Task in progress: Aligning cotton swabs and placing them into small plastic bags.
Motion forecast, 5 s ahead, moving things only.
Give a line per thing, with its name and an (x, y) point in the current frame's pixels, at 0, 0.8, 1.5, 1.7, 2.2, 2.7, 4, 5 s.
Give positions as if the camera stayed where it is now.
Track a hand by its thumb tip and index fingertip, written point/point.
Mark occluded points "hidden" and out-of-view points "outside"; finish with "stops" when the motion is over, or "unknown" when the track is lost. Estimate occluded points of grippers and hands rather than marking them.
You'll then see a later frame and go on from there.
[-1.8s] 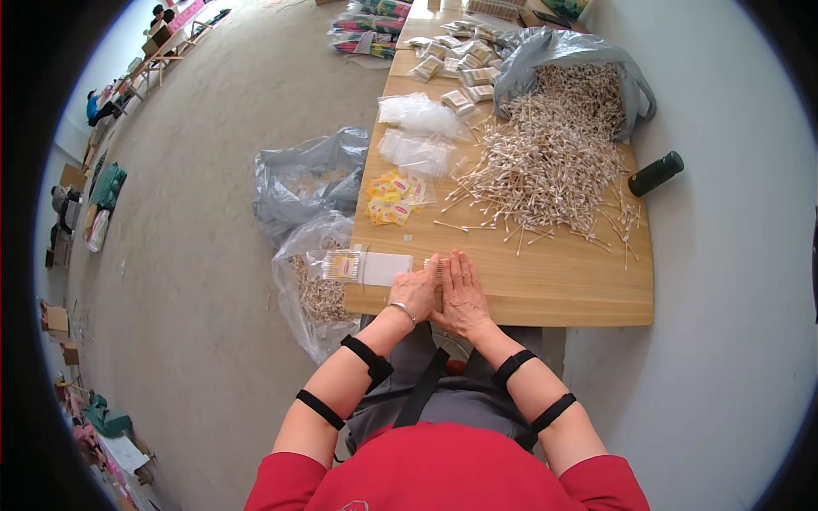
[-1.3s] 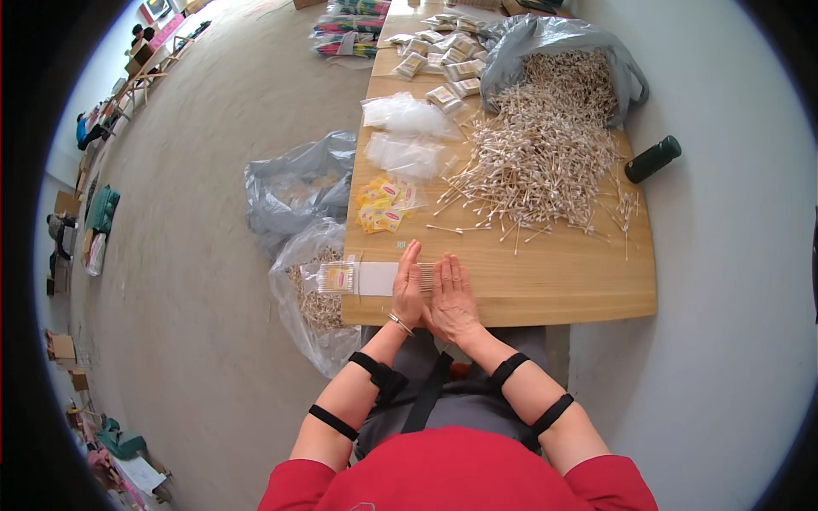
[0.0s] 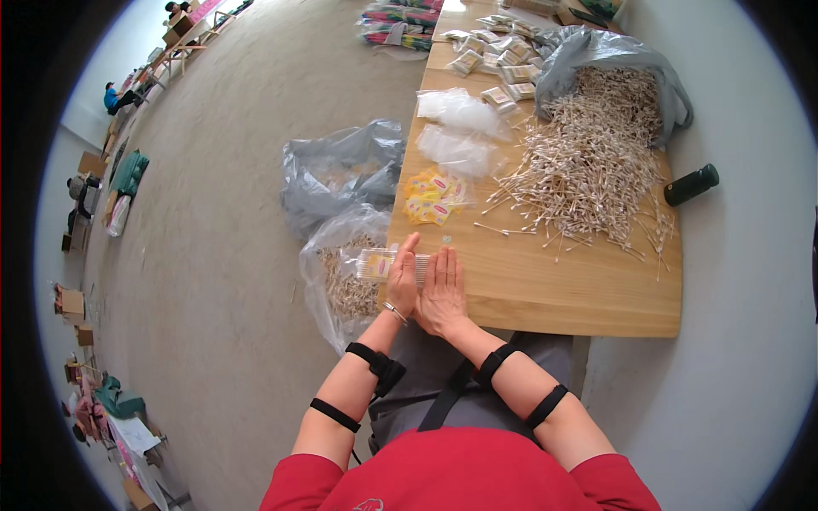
bunch of aligned cotton swabs: (422, 268) (405, 269) (393, 266) (385, 267) (379, 264) (378, 264) hidden hidden
left hand: (408, 251)/(414, 235) (371, 250)/(375, 243) (365, 248)/(378, 250) (345, 244)/(364, 238) (347, 249)/(373, 239) (352, 249)/(374, 239) (384, 246)/(378, 239) (344, 260)/(348, 269)
right hand: (414, 293)/(435, 255) (397, 293)/(426, 252) (383, 290)/(409, 249) (400, 259)/(424, 228) (383, 257)/(403, 228) (373, 260)/(392, 230) (387, 265)/(393, 229) (375, 300)/(384, 251)

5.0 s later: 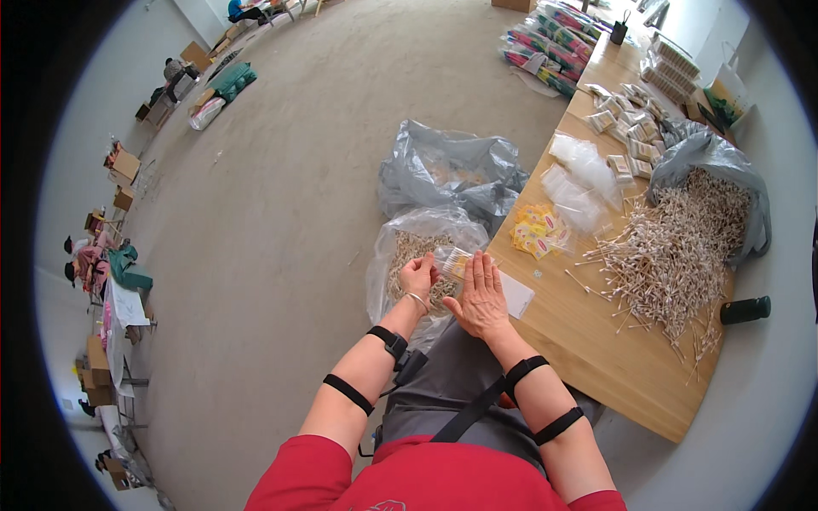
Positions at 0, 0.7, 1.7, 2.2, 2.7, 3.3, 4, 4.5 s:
left hand: (430, 251)/(429, 260) (454, 250)/(441, 228) (551, 313)/(557, 305) (564, 313)/(568, 306) (536, 319)/(543, 300) (549, 313)/(558, 297) (543, 315)/(551, 289) (546, 302)/(553, 278)
right hand: (445, 299)/(473, 259) (466, 294)/(490, 258) (592, 266)/(590, 259) (596, 297)/(595, 292) (593, 289)/(599, 277) (583, 311)/(584, 302) (584, 279)/(583, 268) (580, 315)/(586, 304)

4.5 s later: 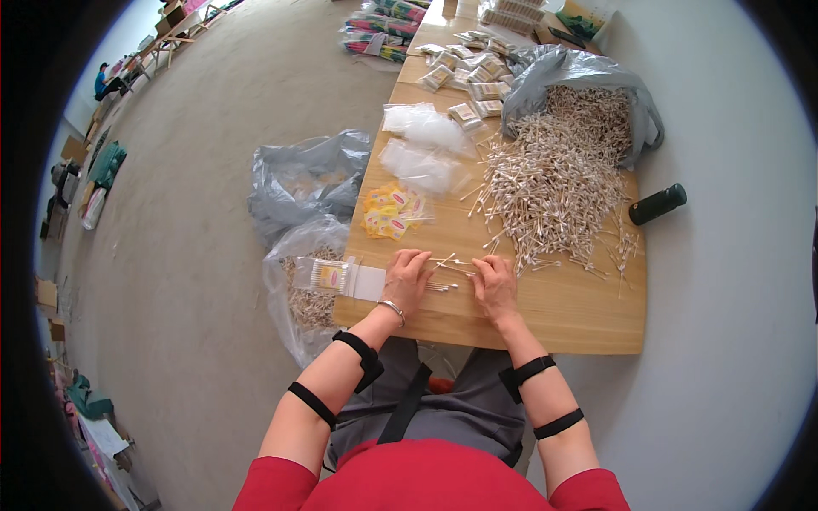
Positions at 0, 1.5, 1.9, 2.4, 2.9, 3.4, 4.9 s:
bunch of aligned cotton swabs: (444, 272) (442, 277) (443, 279) (438, 280) (437, 279) (423, 275) (425, 284)
left hand: (432, 276)/(428, 251) (439, 292)/(436, 266) (438, 291)/(438, 272) (436, 285)/(424, 256) (432, 291)/(422, 251) (417, 286)/(406, 251) (400, 266)/(400, 248)
right hand: (472, 276)/(474, 262) (499, 250)/(506, 248) (465, 262)/(470, 258) (457, 249)/(460, 246) (471, 255)/(471, 254) (432, 286)/(439, 260) (439, 274)/(452, 245)

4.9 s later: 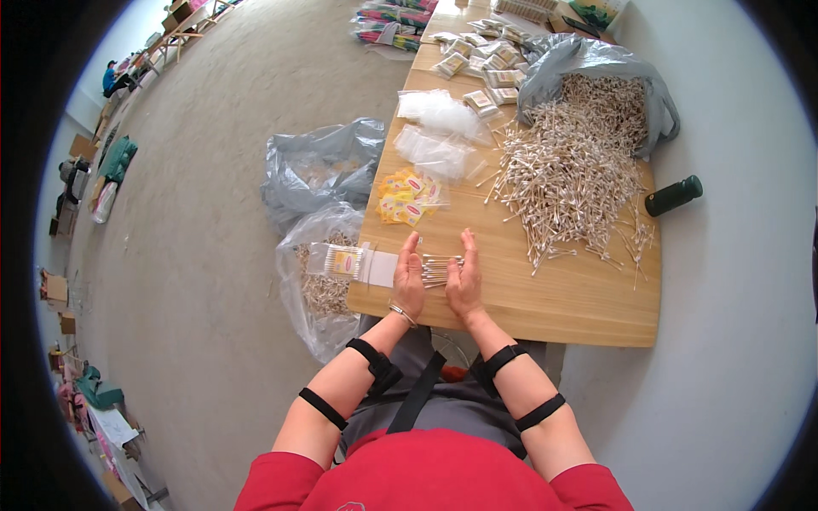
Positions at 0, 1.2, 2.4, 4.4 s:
left hand: (413, 252)/(413, 234) (426, 251)/(426, 234) (430, 266)/(428, 242) (411, 247)/(412, 230)
right hand: (452, 261)/(466, 232) (435, 277)/(454, 246) (521, 251)/(525, 252) (455, 256)/(450, 250)

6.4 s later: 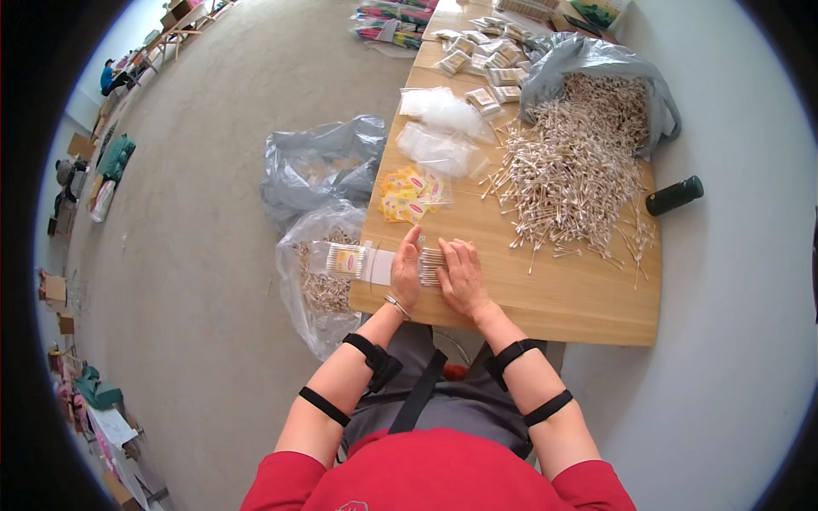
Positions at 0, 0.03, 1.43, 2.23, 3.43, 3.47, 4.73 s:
left hand: (408, 243)/(415, 227) (409, 243)/(416, 227) (409, 245)/(417, 228) (406, 244)/(415, 228) (414, 264)/(410, 241) (417, 274)/(413, 248) (439, 318)/(427, 274)
right hand: (437, 273)/(443, 239) (438, 273)/(442, 241) (456, 241)/(456, 240) (445, 266)/(443, 254) (412, 307)/(441, 257) (413, 307)/(442, 257) (420, 305)/(442, 256)

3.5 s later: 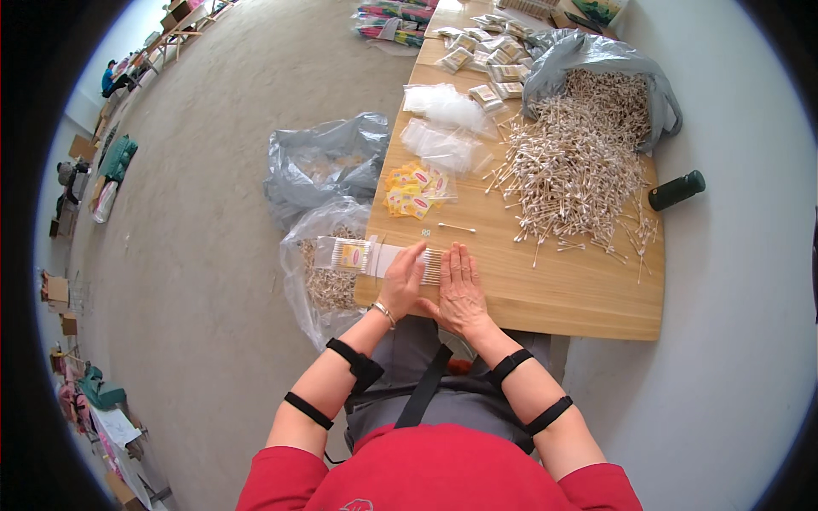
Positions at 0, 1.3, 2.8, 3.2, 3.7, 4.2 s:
left hand: (425, 268)/(421, 242) (446, 311)/(435, 268) (450, 301)/(434, 260) (449, 300)/(435, 260) (450, 295)/(435, 257) (416, 282)/(406, 254)

